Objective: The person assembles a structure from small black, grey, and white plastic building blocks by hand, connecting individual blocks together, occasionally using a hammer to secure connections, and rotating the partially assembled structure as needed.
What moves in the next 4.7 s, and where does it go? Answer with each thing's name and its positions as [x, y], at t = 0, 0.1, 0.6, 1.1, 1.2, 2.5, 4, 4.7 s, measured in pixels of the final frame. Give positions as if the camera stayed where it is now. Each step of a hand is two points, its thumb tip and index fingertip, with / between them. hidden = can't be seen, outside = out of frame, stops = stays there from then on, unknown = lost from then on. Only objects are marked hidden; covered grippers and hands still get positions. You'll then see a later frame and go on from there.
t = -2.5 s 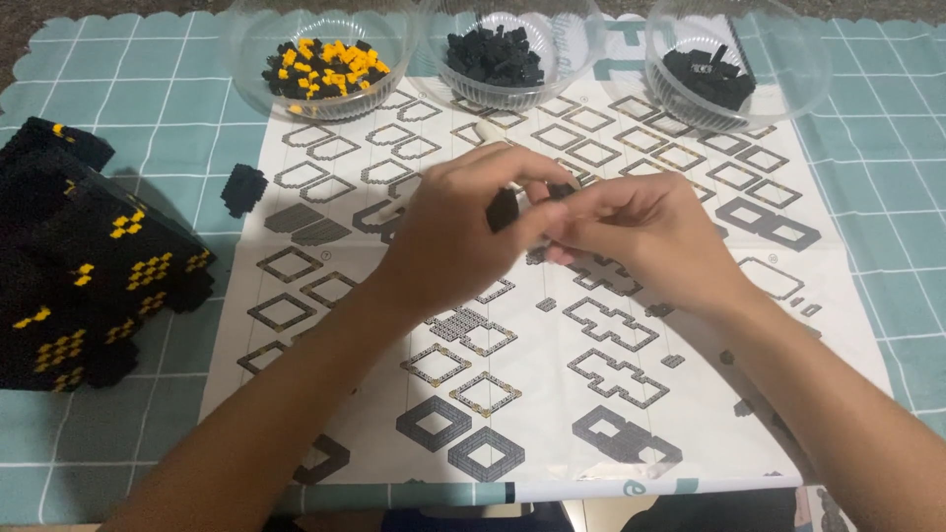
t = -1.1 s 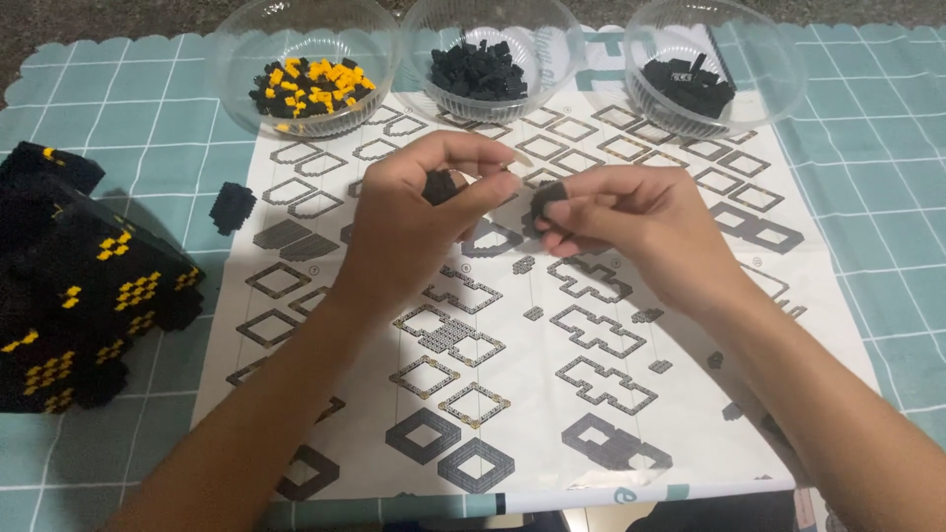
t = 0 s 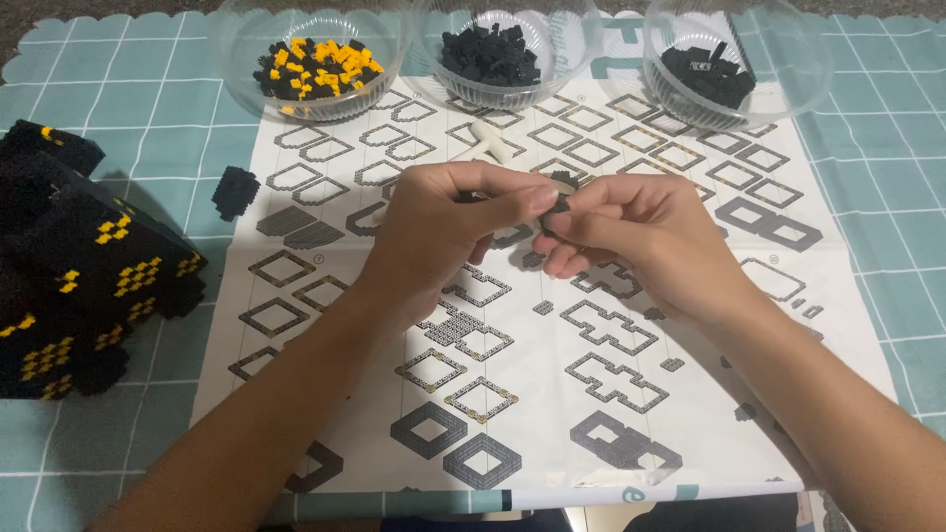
black building block assembly: [467, 197] [468, 195] hidden hidden hidden hidden [360, 228] [362, 226]
small black block piece: [553, 216] [553, 216] [548, 217] [548, 212] [549, 211] [500, 280] [518, 224] [521, 224]
small white plastic hammer: [482, 145] [482, 145] [482, 145] [482, 145] [482, 145] [482, 145] [504, 187] [471, 148]
left hand: [546, 195]/[548, 194] [545, 194]/[549, 191] [542, 200]/[550, 194] [541, 199]/[548, 190] [541, 200]/[548, 190] [377, 155]/[398, 144] [424, 280]/[455, 201] [407, 176]/[417, 143]
right hand: [558, 223]/[543, 229] [557, 224]/[543, 229] [549, 227]/[539, 235] [546, 226]/[538, 232] [547, 226]/[539, 231] [512, 299]/[503, 261] [528, 238]/[530, 198] [533, 239]/[527, 201]

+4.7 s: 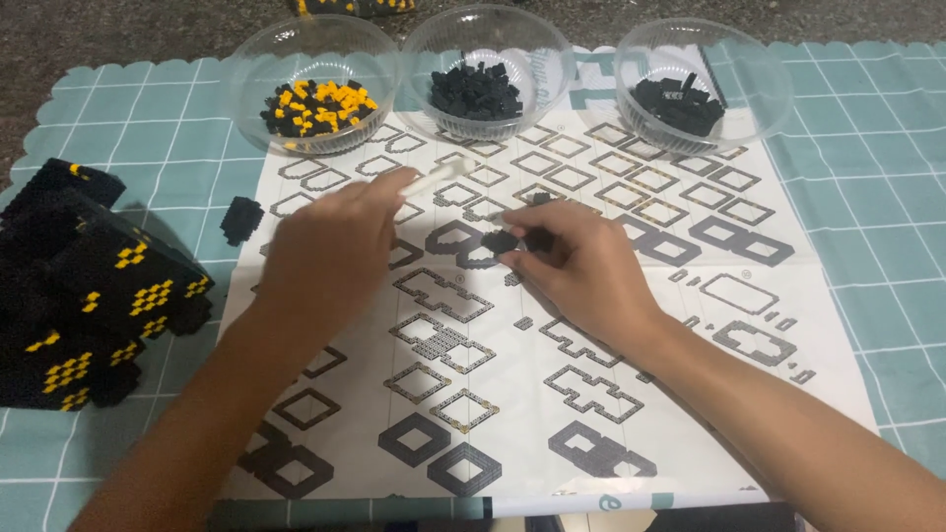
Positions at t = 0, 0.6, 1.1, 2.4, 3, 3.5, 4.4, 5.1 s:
black building block assembly: [353, 244] [355, 242] [447, 194] [456, 197] [476, 204] [485, 199] stops
small black block piece: [500, 241] [514, 239] [531, 207] [527, 210] [527, 211] [525, 212] [534, 207] [534, 205]
small white plastic hammer: [439, 174] [457, 164] stops
left hand: [394, 199]/[404, 170] [364, 267]/[356, 209] [457, 196]/[470, 188] [481, 223]/[473, 184] [470, 207]/[484, 175] [477, 222]/[494, 179] [485, 222]/[480, 180] [491, 232]/[484, 183]
right hand: [510, 255]/[504, 220] [510, 253]/[501, 233] [538, 215]/[524, 204] [543, 215]/[529, 202] [542, 216]/[529, 203] [542, 216]/[529, 204] [548, 210]/[532, 193] [550, 210]/[532, 193]

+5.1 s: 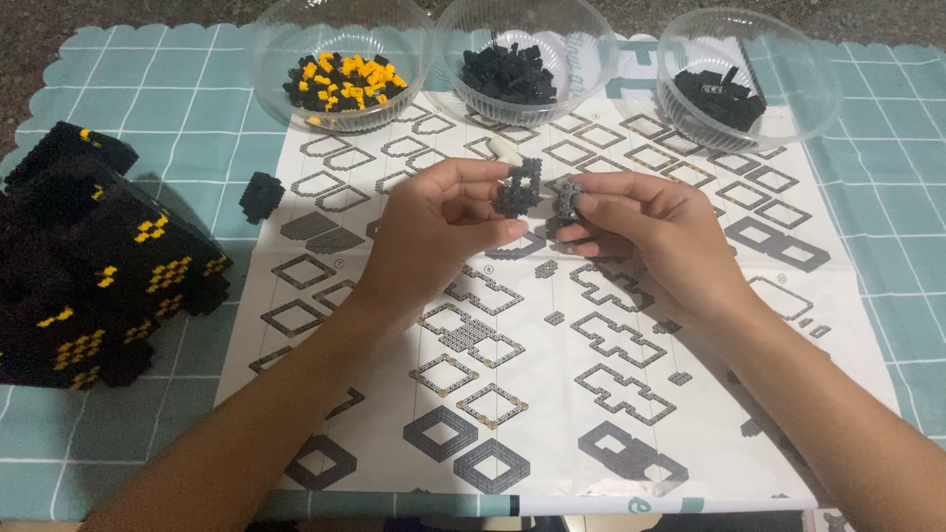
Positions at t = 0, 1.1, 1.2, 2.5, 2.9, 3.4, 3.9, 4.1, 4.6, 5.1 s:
black building block assembly: [519, 188] [506, 206] [505, 215] [515, 190] [517, 190] [547, 209] [529, 252] [535, 254] [541, 252] [548, 243]
small black block piece: [566, 201] [566, 202] [567, 202] [550, 226] [566, 209] stops
left hand: [520, 227]/[513, 174] [510, 214]/[522, 187] [508, 209]/[513, 189] [504, 206]/[513, 172] [518, 218]/[517, 171] [552, 244]/[542, 186] [541, 212]/[548, 213] [540, 214]/[552, 215] [540, 211]/[548, 221] [547, 208]/[552, 220]
right hand: [582, 207]/[562, 187] [581, 207]/[565, 188] [580, 208]/[565, 189] [566, 225]/[553, 222] [580, 208]/[567, 200] [560, 214]/[546, 218] [542, 239]/[530, 249] [544, 237]/[534, 246] [546, 229]/[536, 240] [556, 226]/[536, 229]

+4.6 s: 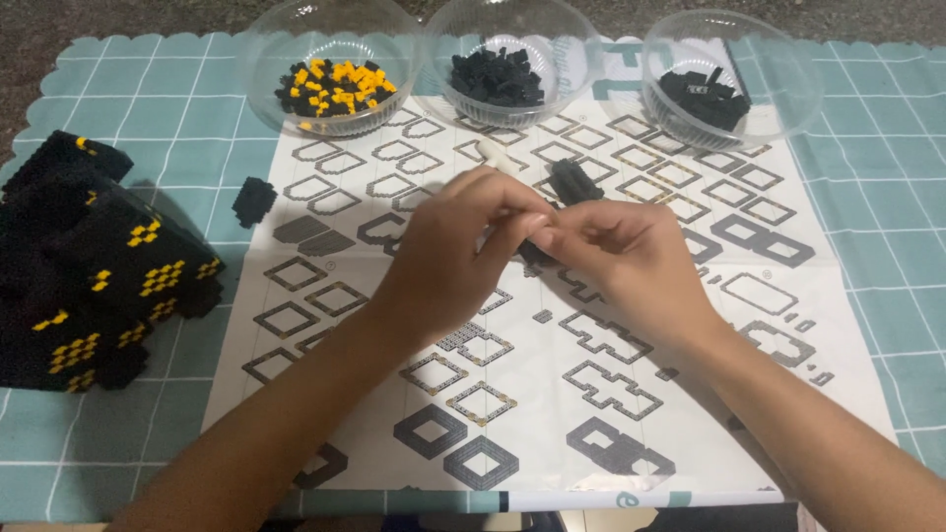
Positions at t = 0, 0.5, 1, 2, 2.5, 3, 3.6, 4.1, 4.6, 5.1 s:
black building block assembly: [532, 251] [539, 243] [541, 235] [546, 237] [555, 254] [586, 301] [601, 334] [602, 338] [551, 248] [552, 247]
left hand: [530, 212]/[539, 221] [537, 208]/[543, 220] [536, 203]/[546, 204] [533, 237]/[549, 223] [551, 224]/[556, 215] [573, 272]/[566, 258] [583, 320]/[592, 297] [584, 315]/[584, 309] [538, 222]/[542, 210] [543, 245]/[547, 216]
right hand: [537, 229]/[528, 240] [547, 226]/[528, 229] [551, 221]/[530, 213] [561, 235]/[545, 238] [558, 233]/[538, 241] [574, 283]/[565, 288] [588, 325]/[591, 320] [591, 329]/[586, 330] [562, 248]/[536, 245] [563, 248]/[540, 239]

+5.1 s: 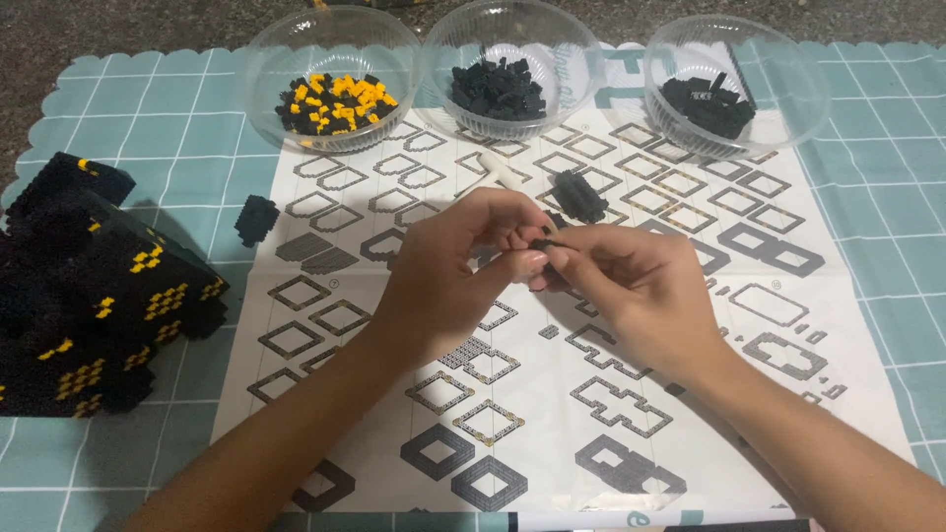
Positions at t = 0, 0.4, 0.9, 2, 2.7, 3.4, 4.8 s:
black building block assembly: [545, 257] [569, 216] [553, 228] [540, 236] [540, 237] [523, 250] [520, 254]
left hand: [536, 255]/[539, 227] [523, 225]/[528, 205] [506, 218]/[521, 198] [512, 220]/[520, 213] [519, 218]/[521, 202] [512, 215]/[516, 201] [512, 221]/[515, 200]
right hand: [556, 258]/[533, 249] [584, 213]/[563, 200] [564, 236]/[543, 199] [553, 244]/[540, 221] [552, 245]/[538, 219] [544, 255]/[520, 239] [538, 257]/[514, 244]

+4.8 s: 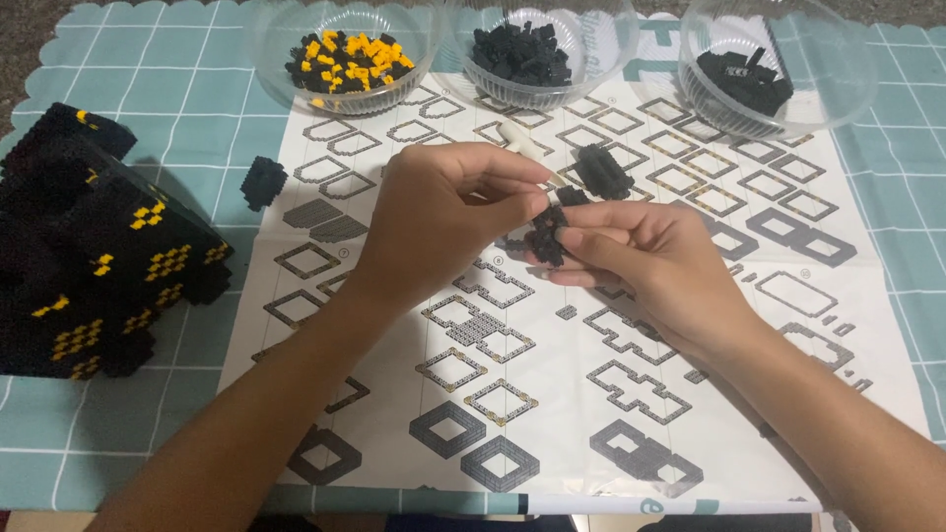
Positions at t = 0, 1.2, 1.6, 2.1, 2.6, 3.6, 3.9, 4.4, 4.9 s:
black building block assembly: [547, 235] [544, 237] [549, 236] [573, 201] [588, 183] [552, 242] [548, 240] [548, 229] [548, 224]
left hand: [541, 199]/[546, 177] [536, 199]/[545, 175] [539, 201]/[549, 173] [505, 190]/[518, 165] [482, 178]/[506, 181] [552, 205]/[570, 204] [551, 202]/[569, 200] [553, 194]/[560, 180] [547, 190]/[557, 179]
right hand: [565, 238]/[538, 224] [560, 251]/[530, 222] [564, 244]/[534, 223] [586, 215]/[567, 200] [601, 202]/[588, 189] [567, 232]/[544, 238] [563, 233]/[538, 227] [567, 257]/[545, 218] [567, 255]/[547, 217]

